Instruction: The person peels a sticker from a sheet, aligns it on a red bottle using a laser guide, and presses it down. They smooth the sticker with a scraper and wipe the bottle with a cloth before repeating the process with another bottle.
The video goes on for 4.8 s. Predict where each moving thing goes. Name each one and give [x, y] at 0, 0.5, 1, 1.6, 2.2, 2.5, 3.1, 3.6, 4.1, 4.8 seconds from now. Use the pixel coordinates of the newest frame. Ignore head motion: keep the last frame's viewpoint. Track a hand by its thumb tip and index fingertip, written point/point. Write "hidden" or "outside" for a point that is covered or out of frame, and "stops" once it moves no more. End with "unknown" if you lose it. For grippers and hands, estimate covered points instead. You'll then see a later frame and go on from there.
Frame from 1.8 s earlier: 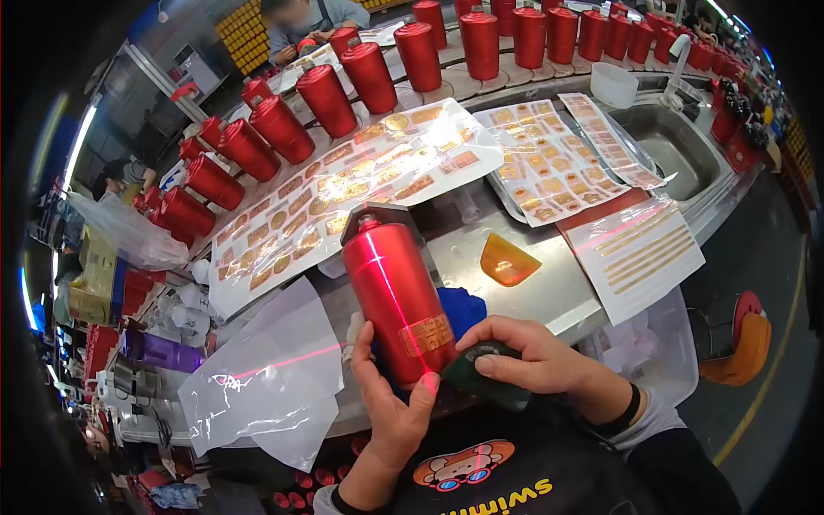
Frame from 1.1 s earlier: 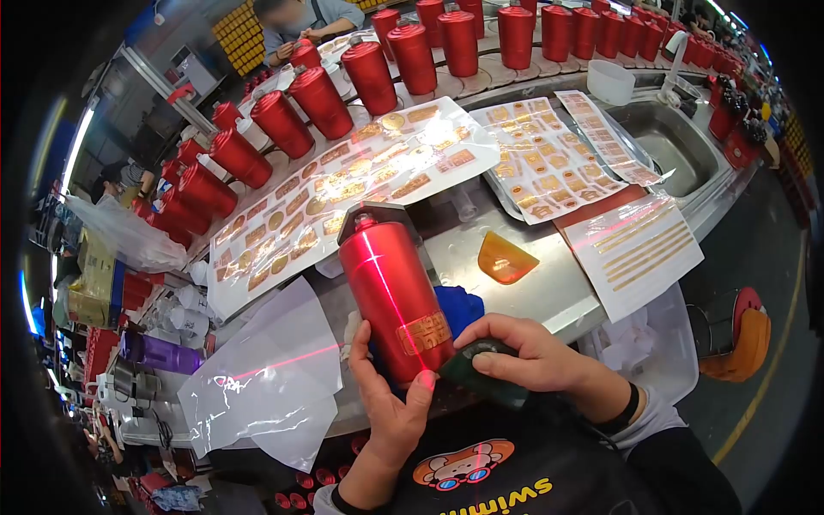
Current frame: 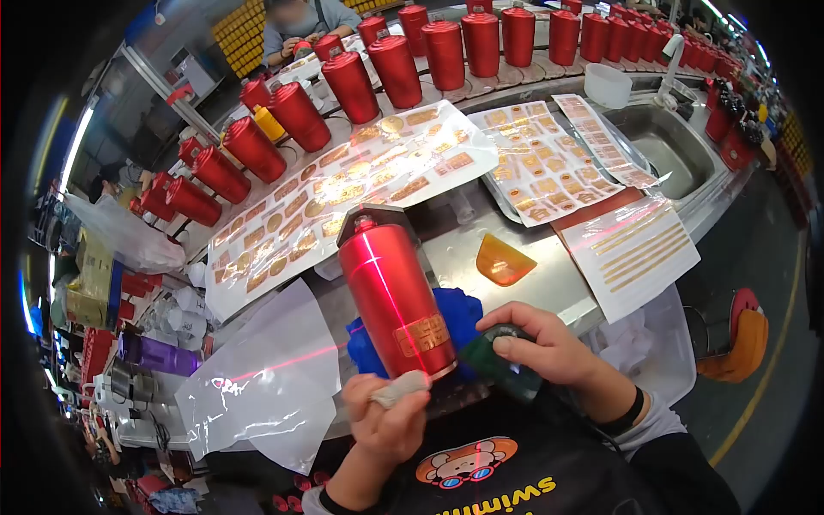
dark green scraper: [500, 362] [428, 393] [439, 390] [444, 386] [447, 383] [452, 381] [457, 382] hidden hidden hidden
left hand: [421, 396]/[423, 392] [417, 379]/[391, 337] [426, 370]/[379, 332] [427, 372]/[365, 327] [435, 373]/[389, 325] [439, 369]/[382, 323] [433, 378]/[362, 327] [425, 376]/[364, 329] [428, 372]/[360, 329] [436, 371]/[361, 317]
right hand: [495, 345]/[480, 330] [455, 399]/[446, 395] [465, 397]/[457, 391] [466, 392]/[462, 386] [469, 382]/[464, 381] [471, 381]/[467, 379] [479, 382]/[474, 380] [461, 373]/[448, 355] [592, 128]/[576, 126] [643, 163]/[643, 157]

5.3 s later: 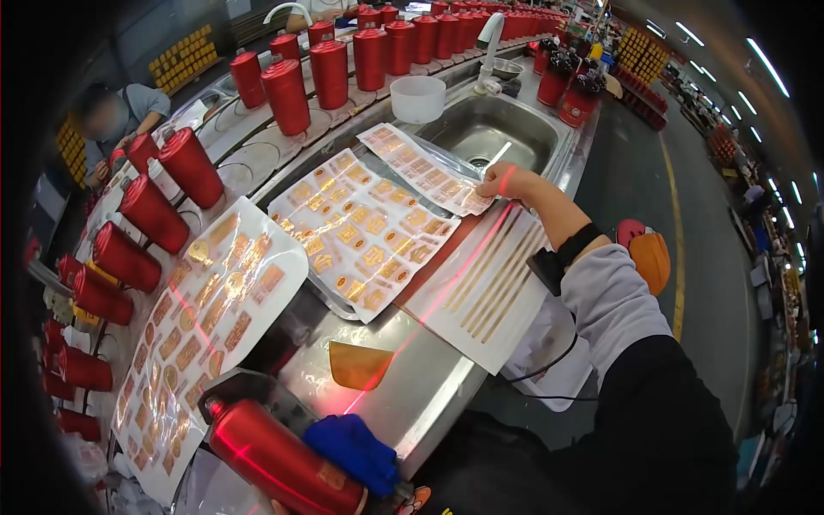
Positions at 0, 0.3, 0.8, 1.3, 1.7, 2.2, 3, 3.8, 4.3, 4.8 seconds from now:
red bottle: [283, 463] [284, 464] [284, 464] [286, 464] [285, 459] [271, 449] [271, 449] [271, 449] [295, 449] [295, 446]
gold lettered sticker: hidden hidden [483, 191] [480, 188] [470, 186] [299, 444] [301, 463] [296, 451] [267, 474] [241, 494]
left hand: [349, 499]/[268, 500] [348, 500]/[268, 500] [349, 504]/[272, 502] [353, 505]/[273, 505] [339, 513]/[271, 495] [317, 453]/[283, 430] [293, 478]/[292, 477] [296, 478]/[283, 468] outside/[261, 494] [358, 509]/[261, 493]
right hand: [474, 192]/[488, 193] [478, 183]/[488, 190] [485, 182]/[492, 181] [482, 178]/[481, 170] [469, 173]/[473, 170] [323, 439]/[323, 426] [460, 197]/[470, 197] [304, 437]/[304, 427] [224, 280]/[212, 268] [244, 486]/[234, 475]

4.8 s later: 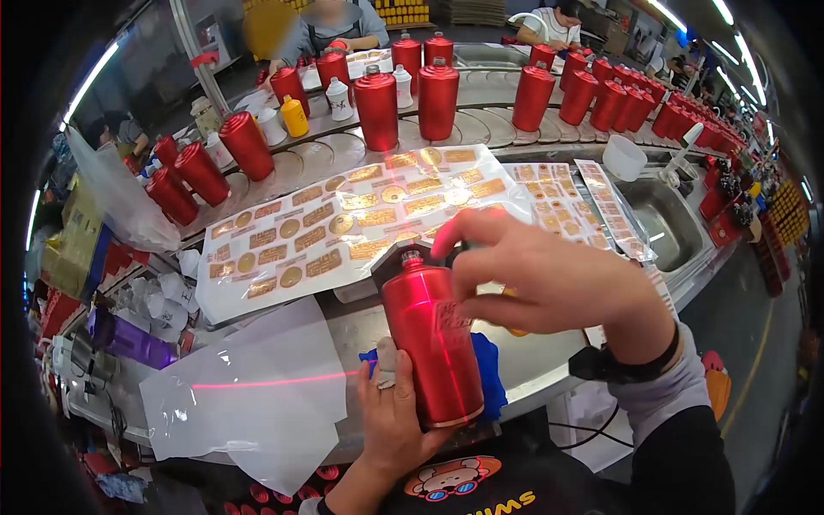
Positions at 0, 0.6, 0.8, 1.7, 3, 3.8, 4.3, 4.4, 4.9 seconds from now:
dark green scraper: hidden hidden hidden hidden hidden [496, 363] [484, 387] stops
gold lettered sticker: [452, 319] [429, 319] [426, 325] [428, 327] [427, 329] [433, 326] stops
left hand: [466, 419]/[400, 353] [436, 335]/[384, 290] [422, 320]/[384, 286] [429, 323]/[384, 282] [425, 316]/[385, 280] [428, 323]/[385, 283] stops
right hand: [472, 311]/[467, 297] [440, 307]/[447, 290] [459, 328]/[446, 298] [456, 360]/[446, 311] [454, 367]/[443, 310] [503, 351]/[485, 314] [487, 374]/[473, 347] stops

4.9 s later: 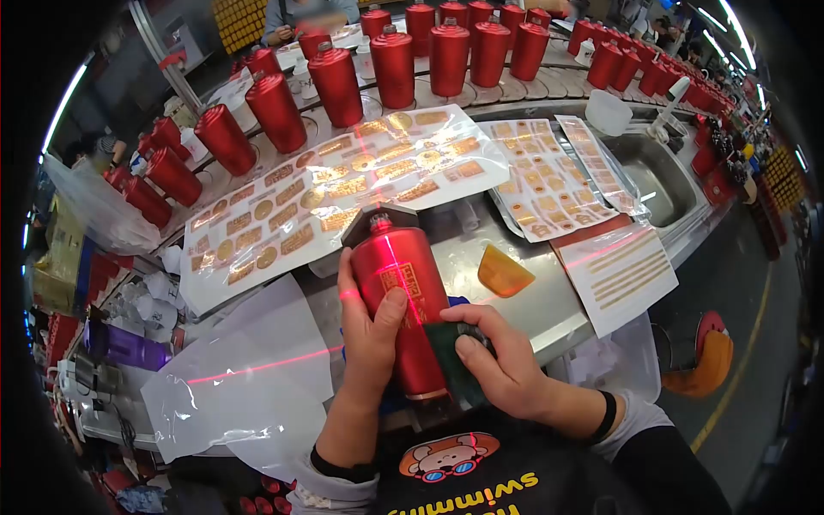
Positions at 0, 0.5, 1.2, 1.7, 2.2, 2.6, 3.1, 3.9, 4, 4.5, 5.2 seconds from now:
red bottle: [404, 309] [406, 308] [405, 305] [406, 307] [406, 312] [406, 309] [405, 306] [418, 325] [421, 329] [390, 423] [250, 491]
dark green scraper: [457, 357] [461, 355] hidden hidden [399, 287] [430, 274] [456, 234] [446, 263] [430, 265] [510, 294] [316, 404]
gold lettered sticker: [400, 287] [402, 288] [401, 286] [400, 285] [406, 314] [401, 292] [402, 286] [437, 313] [440, 324] hidden hidden
left hand: [396, 288]/[353, 251] [407, 299]/[352, 249] [401, 288]/[350, 251] [401, 286]/[351, 250] [433, 373]/[352, 292] [449, 393]/[364, 317] [443, 385]/[416, 307] [385, 227]/[400, 237] [392, 232]/[406, 244] [413, 375]/[367, 350] [246, 488]/[241, 493]
right hand: [462, 342]/[448, 315] [471, 336]/[456, 307] [447, 326]/[413, 284] [452, 325]/[412, 284] [413, 292]/[407, 273] [426, 288]/[420, 269] [447, 249]/[449, 228] [440, 276]/[439, 252] [427, 282]/[417, 257] [509, 301]/[504, 264] [312, 393]/[291, 389]

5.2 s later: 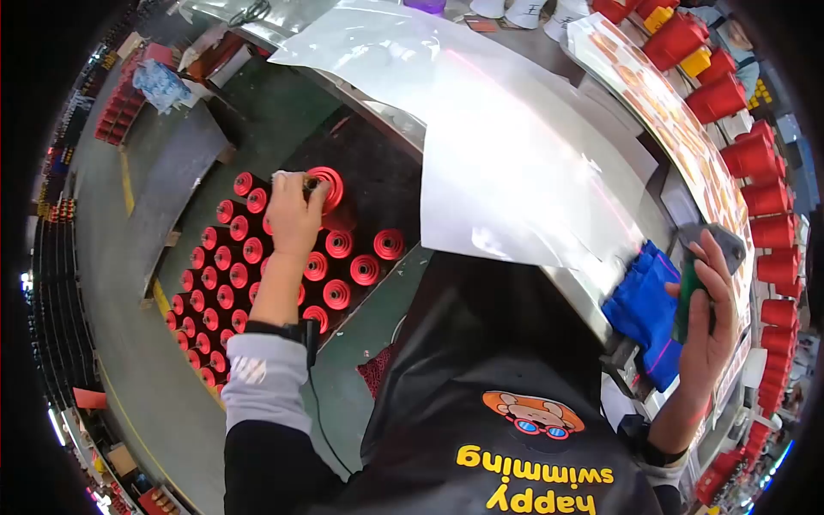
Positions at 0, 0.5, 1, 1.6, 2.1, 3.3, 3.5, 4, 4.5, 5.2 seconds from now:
red bottle: [323, 191] [363, 214] [364, 211] [364, 211] [364, 211] [364, 211] [364, 211] [364, 211] hidden hidden
dark green scraper: [690, 294] [704, 262] hidden hidden hidden hidden hidden [661, 195] [609, 158] [727, 335]
translucent white backing sheets: [483, 142] [483, 142] [484, 117] [493, 84] [373, 27] [322, 30] [315, 27] [257, 21] [539, 9] [729, 131]
left hand: [325, 184]/[310, 181] [366, 208]/[356, 206] [471, 262]/[489, 243] [517, 135]/[533, 106] [351, 33]/[325, 23] [327, 78]/[298, 38] [320, 72]/[305, 44] [247, 56]/[254, 46] [515, 86]/[536, 61] [724, 258]/[700, 121]
right hand: [702, 288]/[695, 262] [693, 265]/[697, 241] [599, 286]/[619, 236] [658, 325]/[690, 292] [659, 316]/[686, 283] [654, 305]/[675, 276] [656, 307]/[675, 276] [620, 223]/[628, 114] [582, 88]/[553, 44] [756, 293]/[749, 212]

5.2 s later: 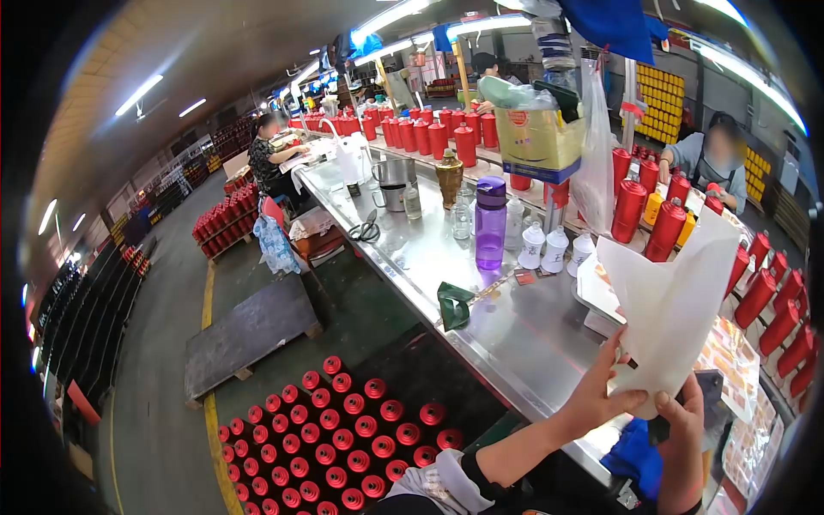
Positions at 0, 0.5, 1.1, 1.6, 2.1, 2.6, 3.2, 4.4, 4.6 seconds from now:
dark green scraper: [659, 429] outside hidden hidden hidden hidden hidden hidden hidden
translucent white backing sheets: [669, 306] hidden outside outside hidden hidden hidden hidden hidden
red bottle: hidden hidden hidden [794, 333] [794, 333] [747, 280] [756, 373] [701, 430] [687, 434]
left hand: [642, 390]/[623, 326] [699, 468]/[724, 428] [673, 434]/[692, 399] [668, 455]/[670, 429] [638, 415]/[643, 394] [648, 401]/[654, 388] [744, 411]/[742, 330] [701, 414]/[695, 386] [667, 486]/[698, 416]

